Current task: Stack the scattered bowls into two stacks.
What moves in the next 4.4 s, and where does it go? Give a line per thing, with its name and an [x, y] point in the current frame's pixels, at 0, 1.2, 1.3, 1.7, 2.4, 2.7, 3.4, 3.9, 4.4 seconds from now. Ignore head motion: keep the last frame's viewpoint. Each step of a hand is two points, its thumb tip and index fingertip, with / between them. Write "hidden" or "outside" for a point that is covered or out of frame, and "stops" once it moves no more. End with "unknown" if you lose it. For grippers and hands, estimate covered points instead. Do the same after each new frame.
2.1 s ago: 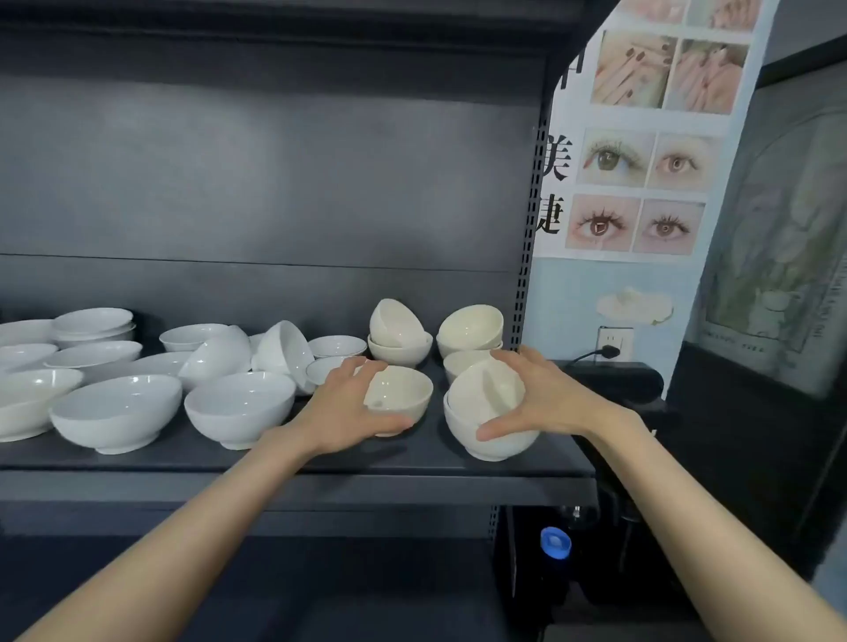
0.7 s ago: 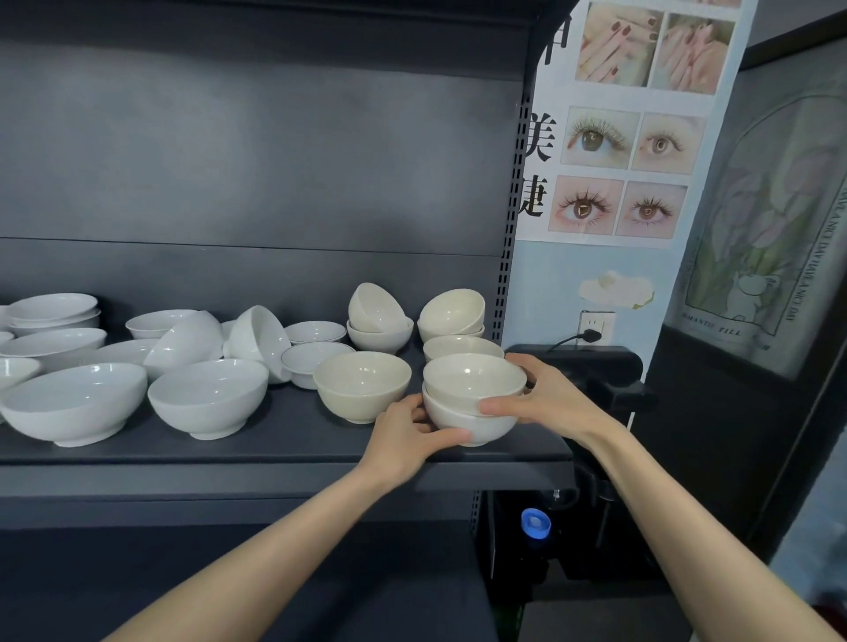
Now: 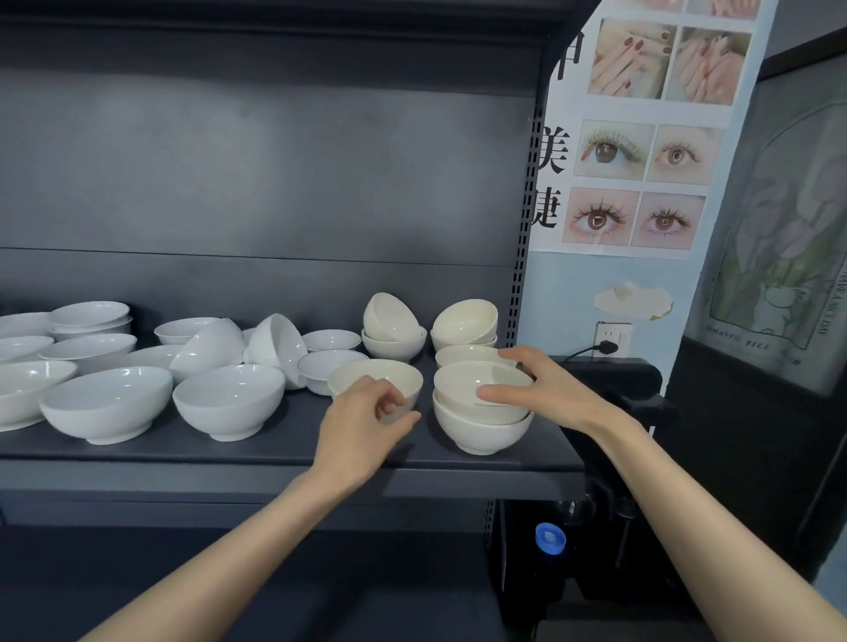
white ceramic bowl: [482, 432] [476, 430] [477, 431] [453, 429] [391, 405] [391, 404] [398, 406] [410, 403] [429, 395]
cream ceramic bowl: [480, 393] [482, 409] [482, 409] [459, 409] [399, 387] [400, 386] [398, 385] [408, 384] [428, 377]
cream ceramic bowl: [377, 381] [487, 369] [489, 372] [463, 373] [403, 355] [404, 356] [401, 355] [410, 354] [429, 360]
cream ceramic bowl: [470, 355] [470, 355] [470, 355] [470, 355] [470, 355] [470, 355] [468, 366] [481, 298] [423, 318]
left hand: [418, 409]/[403, 402] [468, 385]/[463, 377] [470, 389]/[467, 381] [445, 400]/[449, 374] [386, 374]/[368, 373] [386, 372]/[373, 372] [409, 397]/[358, 320] [415, 396]/[372, 324] [441, 391]/[410, 345]
right hand: [475, 390]/[481, 360] [500, 438]/[504, 368] [501, 439]/[502, 373] [469, 433]/[477, 375] [403, 408]/[418, 367] [401, 406]/[418, 367] [477, 386]/[484, 364] [491, 321]/[494, 324] [445, 342]/[447, 336]

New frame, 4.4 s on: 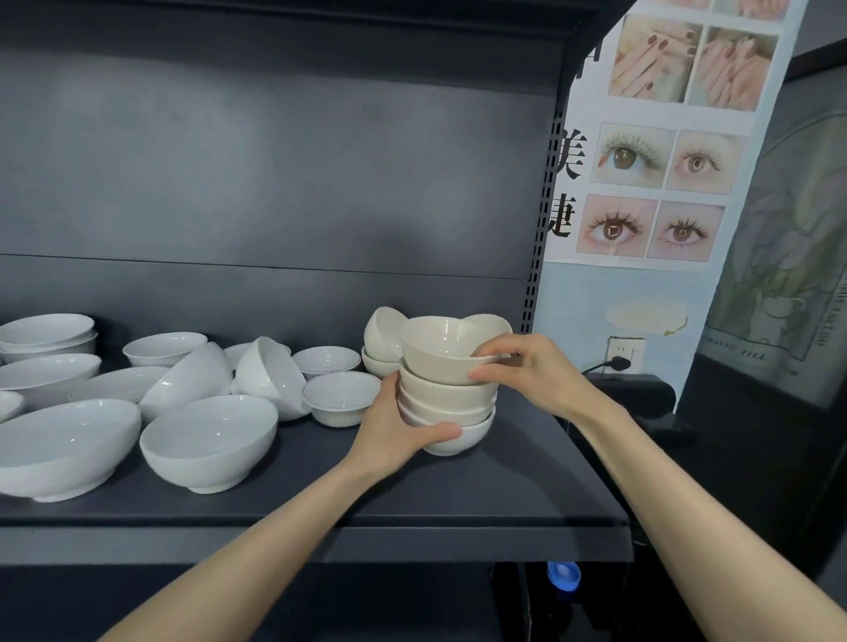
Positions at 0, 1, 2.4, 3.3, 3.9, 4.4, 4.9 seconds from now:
white ceramic bowl: [450, 437] [450, 432] [450, 430] [434, 421] stops
cream ceramic bowl: [447, 414] [449, 409] [451, 408] [431, 401] stops
cream ceramic bowl: [447, 393] [447, 391] [447, 389] [432, 381] stops
left hand: [464, 433]/[425, 374] [449, 412]/[420, 365] [456, 410]/[429, 365] [439, 425]/[412, 367] [491, 417]/[484, 414] [534, 380]/[468, 369] [528, 357]/[464, 351]
right hand: [469, 373]/[469, 365] [470, 389]/[466, 375] [469, 374]/[465, 362] [456, 378]/[462, 338] [519, 342]/[518, 334] [520, 330]/[515, 317] [504, 328]/[498, 324]

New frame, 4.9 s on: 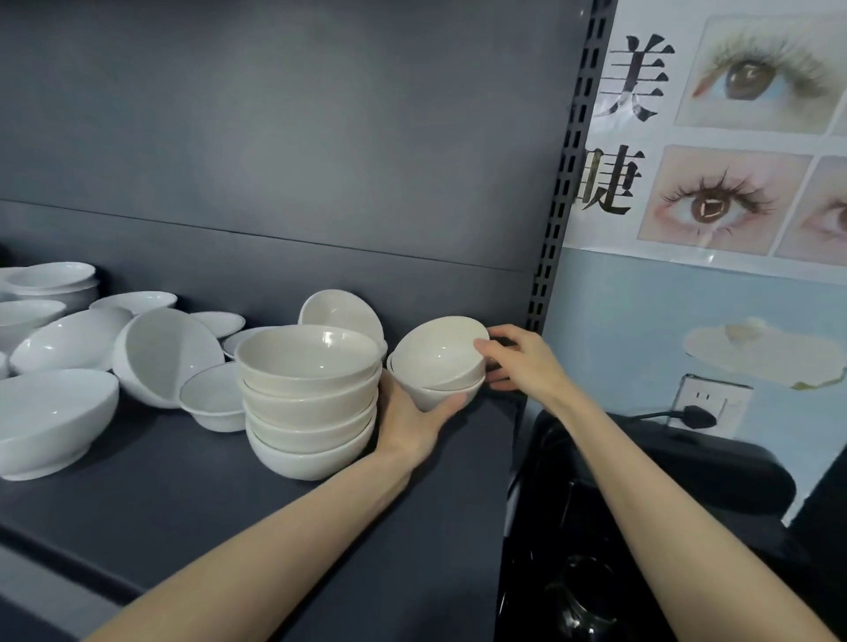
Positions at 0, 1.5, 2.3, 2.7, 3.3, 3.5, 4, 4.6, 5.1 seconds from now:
cream ceramic bowl: [435, 393] [494, 347] [288, 338] [291, 360] [306, 354] [307, 355] [306, 355] [307, 348] [308, 346]
cream ceramic bowl: [441, 351] [502, 303] [285, 289] [285, 317] [300, 312] [304, 315] stops
left hand: [478, 391]/[410, 363] [528, 358]/[466, 305] [286, 337]/[238, 299] [285, 372]/[258, 326] [283, 383]/[270, 317] [283, 370]/[273, 312] [276, 412]/[267, 311] [273, 398]/[273, 313] [262, 450]/[265, 363]
right hand: [475, 341]/[475, 333] [531, 320]/[532, 275] [271, 280]/[363, 258] [266, 314]/[369, 289] [303, 346]/[374, 284] [306, 340]/[379, 288] [302, 364]/[377, 289] [305, 357]/[381, 287] [311, 373]/[387, 295]

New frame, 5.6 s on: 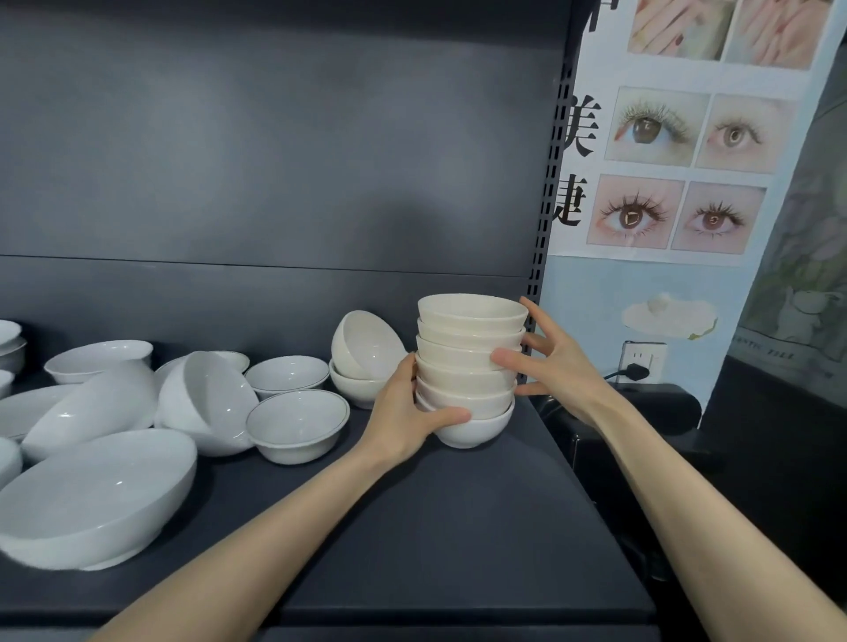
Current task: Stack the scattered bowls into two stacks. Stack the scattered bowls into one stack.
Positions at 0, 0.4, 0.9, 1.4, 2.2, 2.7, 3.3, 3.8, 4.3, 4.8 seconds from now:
white ceramic bowl: [467, 428] [470, 404] [471, 401] [463, 398] stops
cream ceramic bowl: [467, 402] [469, 381] [470, 378] [462, 377] stops
cream ceramic bowl: [466, 380] [469, 361] [470, 359] stops
cream ceramic bowl: [467, 357] [470, 340] [471, 340] [465, 336] stops
cream ceramic bowl: [470, 338] [472, 323] [473, 322] stops
white ceramic bowl: [93, 408] [93, 408] [93, 408] [93, 408] [93, 408] [93, 408] [93, 408] [93, 408] [83, 422] [70, 408]
left hand: [472, 416]/[443, 358] [481, 391]/[447, 347] [458, 382]/[435, 360] [389, 350]/[380, 338] [340, 352]/[345, 336] [341, 359]/[331, 353] [311, 357]/[322, 348] [174, 406]/[201, 379] [143, 382]/[146, 342] [110, 386]/[40, 388]
right hand: [494, 356]/[519, 295] [494, 338]/[515, 286] [490, 334]/[515, 283] [478, 325]/[489, 299] [383, 376]/[396, 358] [384, 384]/[400, 355] [378, 369]/[391, 353] [287, 384]/[300, 369] [204, 398]/[212, 382] [187, 377]/[189, 379]

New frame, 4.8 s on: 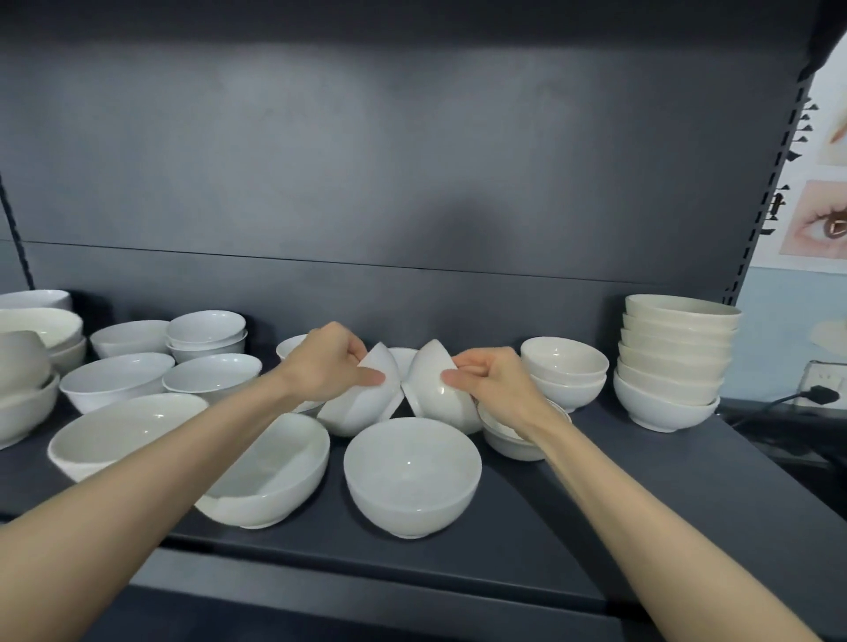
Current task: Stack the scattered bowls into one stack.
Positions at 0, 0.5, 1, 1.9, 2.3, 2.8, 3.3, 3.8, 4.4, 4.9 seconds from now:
white ceramic bowl: [363, 394] [397, 341] [451, 438] [442, 459] [430, 466] [431, 466] [436, 467] [298, 395] [284, 418] [414, 406]
white ceramic bowl: [442, 388] [478, 322] [512, 331] [452, 387] [436, 409] [432, 422] [436, 418] [304, 346] [292, 375] [422, 366]
white ceramic bowl: [412, 475] [412, 475] [412, 475] [412, 475] [412, 475] [426, 495] [429, 494] [300, 428] [289, 448] [416, 432]
white ceramic bowl: [267, 471] [267, 471] [267, 471] [267, 471] [267, 471] [267, 471] [267, 471] [267, 471] [305, 486] [423, 461]
left hand: [381, 377]/[346, 376] [400, 336]/[393, 339] [437, 476]/[433, 450] [424, 472]/[446, 443] [406, 483]/[380, 437] [487, 527]/[365, 422] [482, 511]/[390, 418] [355, 457]/[250, 361] [325, 466]/[241, 379] [447, 454]/[391, 368]
right hand: [442, 373]/[440, 375] [493, 314]/[487, 307] [550, 341]/[525, 327] [493, 395]/[468, 386] [476, 419]/[454, 417] [457, 474]/[477, 366] [456, 438]/[468, 375] [328, 369]/[353, 312] [309, 393]/[339, 342] [428, 394]/[462, 334]

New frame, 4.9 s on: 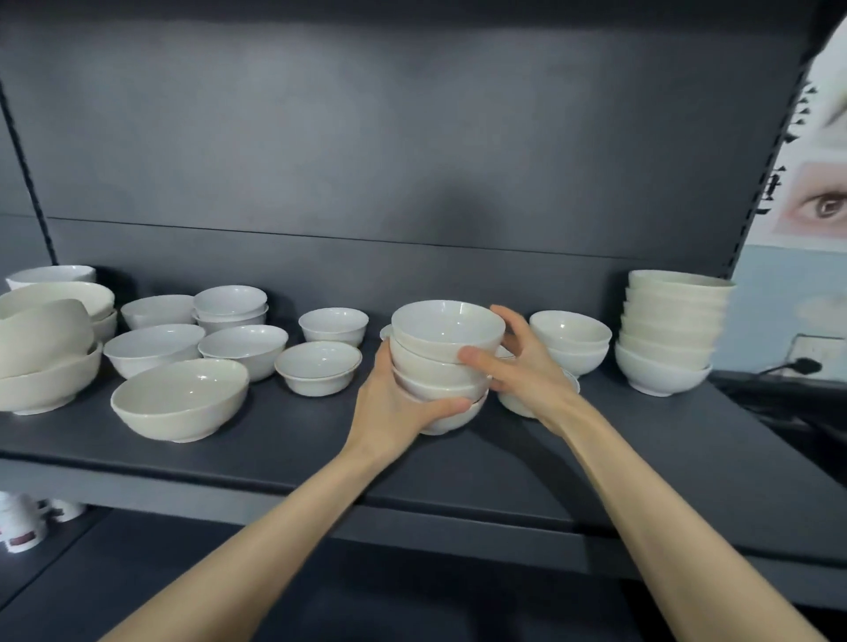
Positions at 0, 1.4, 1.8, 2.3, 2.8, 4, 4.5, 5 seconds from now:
white ceramic bowl: [441, 364] [432, 361] [432, 362] [432, 361] [432, 361] [433, 360] [475, 366] [690, 386]
white ceramic bowl: [447, 330] [437, 329] [436, 328] [438, 328] [436, 327] [439, 328] [481, 330] [692, 352]
white ceramic bowl: [441, 389] [435, 384] [433, 387] [432, 385] [430, 385] [423, 387] [473, 404] [718, 425]
white ceramic bowl: [446, 416] [435, 413] [435, 413] [435, 413] [435, 413] [432, 414] [471, 433] [682, 453]
left hand: [472, 405]/[417, 332] [440, 382]/[407, 328] [428, 376]/[406, 328] [421, 390]/[404, 345] [422, 389]/[404, 345] [425, 421]/[404, 355] [469, 439]/[442, 363] [694, 457]/[636, 385]
right hand: [457, 351]/[482, 302] [453, 343]/[460, 332] [449, 345]/[460, 322] [449, 369]/[461, 321] [447, 367]/[459, 318] [449, 367]/[485, 307] [502, 377]/[533, 310] [728, 403]/[736, 329]

